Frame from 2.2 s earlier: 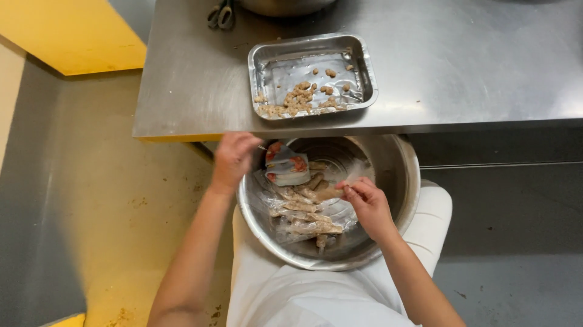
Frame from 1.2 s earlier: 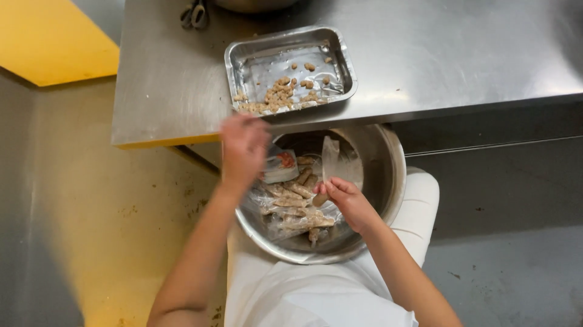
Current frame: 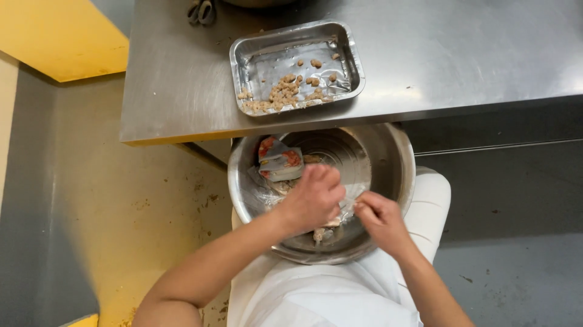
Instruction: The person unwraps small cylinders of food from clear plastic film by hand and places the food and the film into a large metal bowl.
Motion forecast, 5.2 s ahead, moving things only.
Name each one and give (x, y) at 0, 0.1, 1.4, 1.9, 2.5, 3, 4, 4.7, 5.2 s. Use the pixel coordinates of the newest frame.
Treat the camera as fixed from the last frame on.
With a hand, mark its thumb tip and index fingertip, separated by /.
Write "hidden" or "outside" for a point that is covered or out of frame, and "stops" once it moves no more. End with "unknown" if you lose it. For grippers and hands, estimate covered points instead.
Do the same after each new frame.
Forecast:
patterned cloth: (280, 160) (280, 160) (280, 160) (280, 160) (280, 160) (280, 160) (280, 160) (334, 179) (315, 164)
film-wrapped food cylinder: (363, 209) (382, 205) (333, 207) (326, 206) (326, 205) (333, 204) (334, 207) (332, 181) (352, 194)
left hand: (336, 204)/(334, 199) (326, 169)/(322, 162) (326, 200)/(328, 200) (325, 205)/(326, 198) (323, 204)/(321, 202) (322, 201)/(321, 199) (333, 183)/(326, 185) (336, 179)/(332, 179) (343, 196)/(338, 160)
right hand: (357, 205)/(355, 214) (378, 202)/(374, 213) (334, 201)/(331, 202) (327, 203)/(328, 198) (328, 203)/(332, 196) (330, 202)/(336, 192) (337, 191)/(332, 191) (342, 187)/(335, 186) (362, 182)/(356, 177)

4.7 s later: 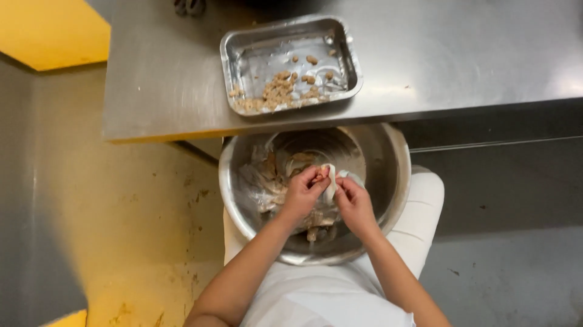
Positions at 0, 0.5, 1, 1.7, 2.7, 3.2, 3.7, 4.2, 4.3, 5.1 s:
patterned cloth: (330, 180) (310, 162) stops
film-wrapped food cylinder: (328, 182) (348, 195) hidden hidden hidden hidden hidden hidden hidden hidden
film-wrapped food cylinder: hidden hidden hidden hidden hidden hidden hidden (270, 176) (278, 174) (302, 226)
left hand: (332, 180)/(328, 180) (340, 198)/(335, 161) (225, 41)/outside (277, 133)/(288, 97) (326, 210)/(329, 207) (339, 204)/(339, 205) (225, 132)/(224, 133) (204, 136)/(205, 130) (255, 183)/(255, 176) (275, 153)/(282, 172)
right hand: (337, 187)/(331, 187) (358, 182)/(352, 177) (368, 116)/(369, 104) (362, 74)/(359, 79) (393, 131)/(396, 126) (362, 177)/(361, 173) (295, 181)/(294, 179) (273, 181)/(272, 176) (285, 173)/(282, 169) (301, 198)/(297, 206)

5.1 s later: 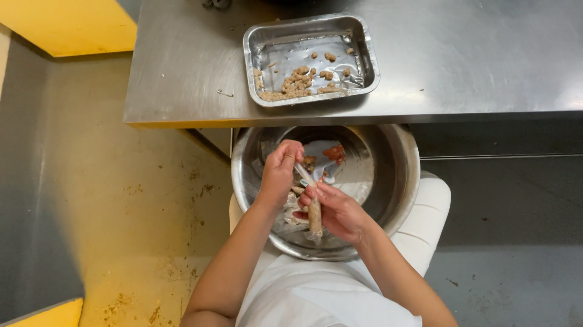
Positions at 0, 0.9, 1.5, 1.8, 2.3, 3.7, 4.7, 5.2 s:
film-wrapped food cylinder: (315, 216) (342, 197) (352, 189) (323, 184) (324, 189) (345, 206) (359, 185) hidden
left hand: (293, 144)/(298, 163) (326, 189)/(324, 184) (276, 158)/(280, 135) (318, 184)/(325, 191) (324, 182)/(327, 188) (338, 177)/(340, 173) (352, 195)/(347, 158) (346, 188)/(357, 154)
right hand: (316, 189)/(311, 196) (342, 192)/(339, 198) (346, 185)/(347, 190) (329, 170)/(325, 168) (325, 187)/(323, 185) (345, 188)/(339, 189) (365, 178)/(358, 174) (352, 229)/(348, 229)

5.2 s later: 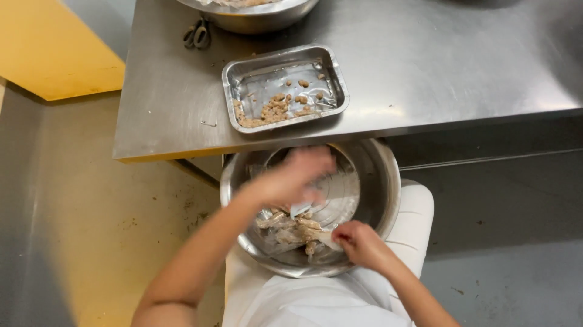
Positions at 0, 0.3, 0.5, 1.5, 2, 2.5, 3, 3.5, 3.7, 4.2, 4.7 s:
film-wrapped food cylinder: (316, 235) (333, 201) (321, 226) (311, 215) (320, 200) (318, 197) (310, 203) (321, 220) (320, 218) (365, 214) (318, 207)
small safety pin: (209, 124) (209, 124) (209, 124) (209, 124) (221, 146) (311, 191) (185, 109) (189, 113) stops
left hand: (323, 199)/(331, 166) (329, 183)/(335, 190) (308, 167)/(314, 174) (298, 180)/(301, 187) (225, 147)/(225, 145) (315, 191)/(314, 191) (199, 114)/(198, 111) (309, 207)/(318, 196) (309, 213)/(313, 202) (268, 139)/(261, 137) (315, 203)/(323, 209)
right hand: (339, 240)/(335, 240) (338, 193)/(332, 189) (323, 201)/(318, 204) (315, 209)/(308, 217) (321, 194)/(319, 195) (329, 179)/(324, 179) (323, 188)/(319, 198) (317, 204)/(314, 213) (315, 214)/(317, 220) (360, 202)/(353, 215) (322, 192)/(319, 193)

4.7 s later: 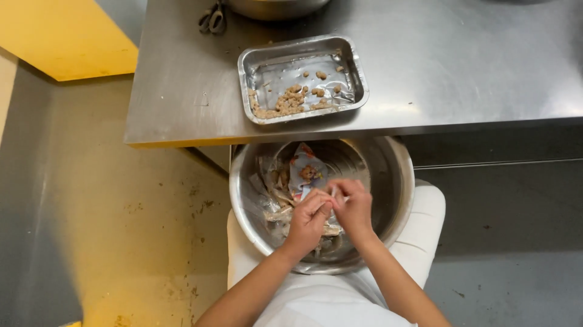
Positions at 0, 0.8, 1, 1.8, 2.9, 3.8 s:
patterned cloth: (307, 170) (307, 170) (307, 170) (306, 170) (315, 183) (289, 168)
film-wrapped food cylinder: (332, 203) (328, 218) (327, 224) (328, 233) (311, 189) hidden
left hand: (330, 200)/(338, 207) (324, 214)/(325, 212) (321, 219)/(320, 215) (310, 194)/(311, 183) (307, 167)/(309, 169) (330, 197)/(333, 191)
right hand: (337, 189)/(333, 189) (330, 212)/(327, 207) (328, 219)/(329, 212) (330, 214)/(324, 215) (332, 193)/(327, 196) (328, 194)/(324, 196)

